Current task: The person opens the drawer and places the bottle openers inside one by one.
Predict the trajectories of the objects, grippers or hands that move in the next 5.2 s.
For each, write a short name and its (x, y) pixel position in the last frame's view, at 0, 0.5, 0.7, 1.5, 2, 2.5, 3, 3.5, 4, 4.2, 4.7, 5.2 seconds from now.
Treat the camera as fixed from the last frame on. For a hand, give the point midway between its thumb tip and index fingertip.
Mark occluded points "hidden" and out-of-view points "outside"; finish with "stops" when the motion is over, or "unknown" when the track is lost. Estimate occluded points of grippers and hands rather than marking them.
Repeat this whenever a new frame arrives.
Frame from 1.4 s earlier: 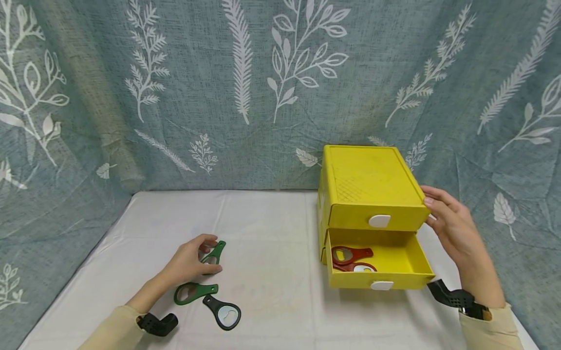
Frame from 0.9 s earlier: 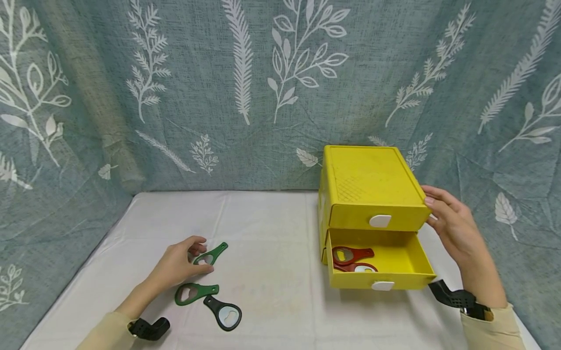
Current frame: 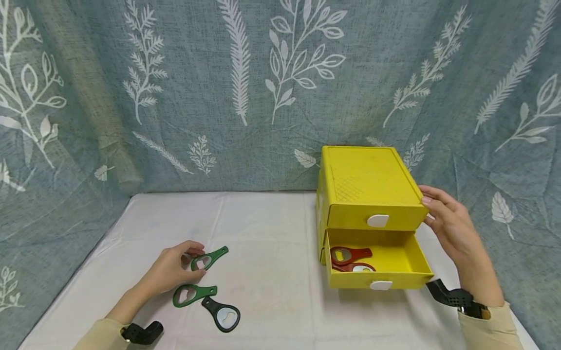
green bottle opener: (209, 259) (206, 259) (205, 259) (204, 258) (205, 256) (206, 245) (250, 240) (321, 237) (358, 241) (360, 243) (348, 251) (347, 250)
left hand: (197, 256) (194, 254) (194, 255) (192, 251) (194, 252) (196, 244) (236, 242) (303, 239) (339, 243) (342, 242) (349, 245) (367, 272)

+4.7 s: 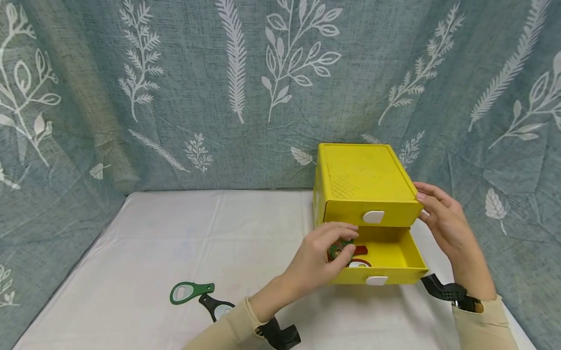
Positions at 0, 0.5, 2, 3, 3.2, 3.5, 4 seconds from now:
left hand: (344, 241) (361, 267) (373, 284) (370, 280) stops

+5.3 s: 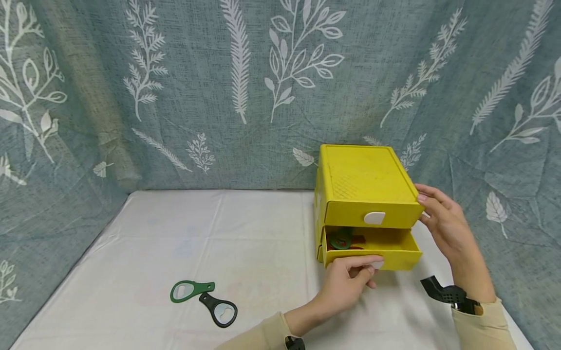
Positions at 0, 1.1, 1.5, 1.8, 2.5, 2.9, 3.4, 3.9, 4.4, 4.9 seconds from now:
yellow drawer with white tab: (371, 249) (367, 236) stops
yellow drawer with white tab: hidden (362, 256) (362, 256) (362, 256) (358, 254) (358, 255) (359, 262) (361, 271) (364, 277) (363, 277)
left hand: (365, 259) (357, 238) (356, 245) (346, 255) (345, 258) (344, 259) (345, 266) (348, 279) (350, 290) (339, 306)

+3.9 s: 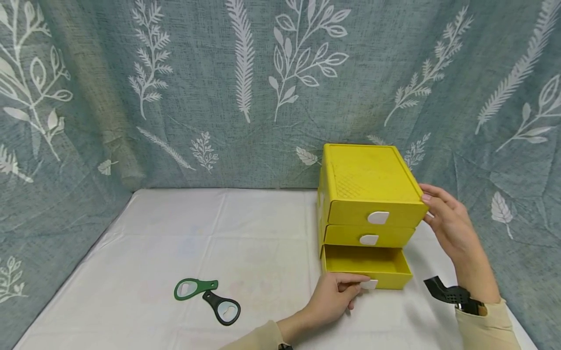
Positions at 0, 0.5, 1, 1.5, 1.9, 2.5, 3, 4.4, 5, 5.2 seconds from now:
black bottle opener: (222, 306) (222, 306) (222, 306) (222, 306) (222, 306) (222, 307) (226, 304) (226, 285) (236, 269) (245, 270)
left hand: (352, 279) (355, 289) (344, 306) (259, 287) (210, 282) (206, 290) (208, 292) (208, 282) (216, 269) (225, 268)

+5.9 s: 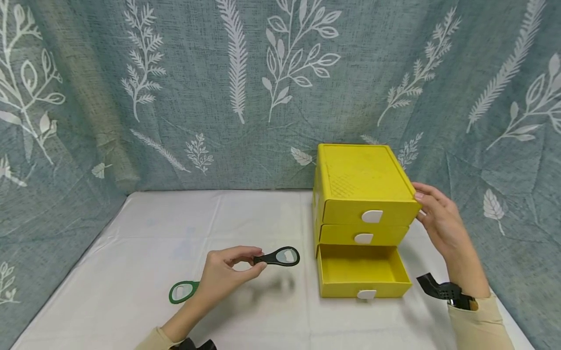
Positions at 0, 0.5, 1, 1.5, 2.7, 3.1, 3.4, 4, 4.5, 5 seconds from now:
black bottle opener: (278, 257) (337, 261) (360, 254) (342, 279) stops
left hand: (255, 258) (309, 259) (334, 251) (333, 255) (183, 274) (185, 285) (182, 283) (178, 284) (180, 283) (183, 283)

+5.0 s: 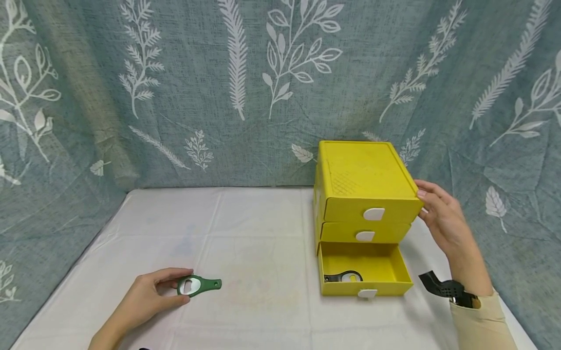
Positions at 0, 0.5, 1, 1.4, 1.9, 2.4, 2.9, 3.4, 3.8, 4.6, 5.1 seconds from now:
green bottle opener: (198, 285) (202, 291) (202, 289) (203, 289) (202, 285) (203, 284) (214, 280) (242, 268) (269, 260) (337, 258) (351, 252)
left hand: (184, 281) (185, 281) (188, 286) (189, 287) (189, 281) (190, 279) (200, 272) (226, 262) (253, 254) (317, 251) (330, 246)

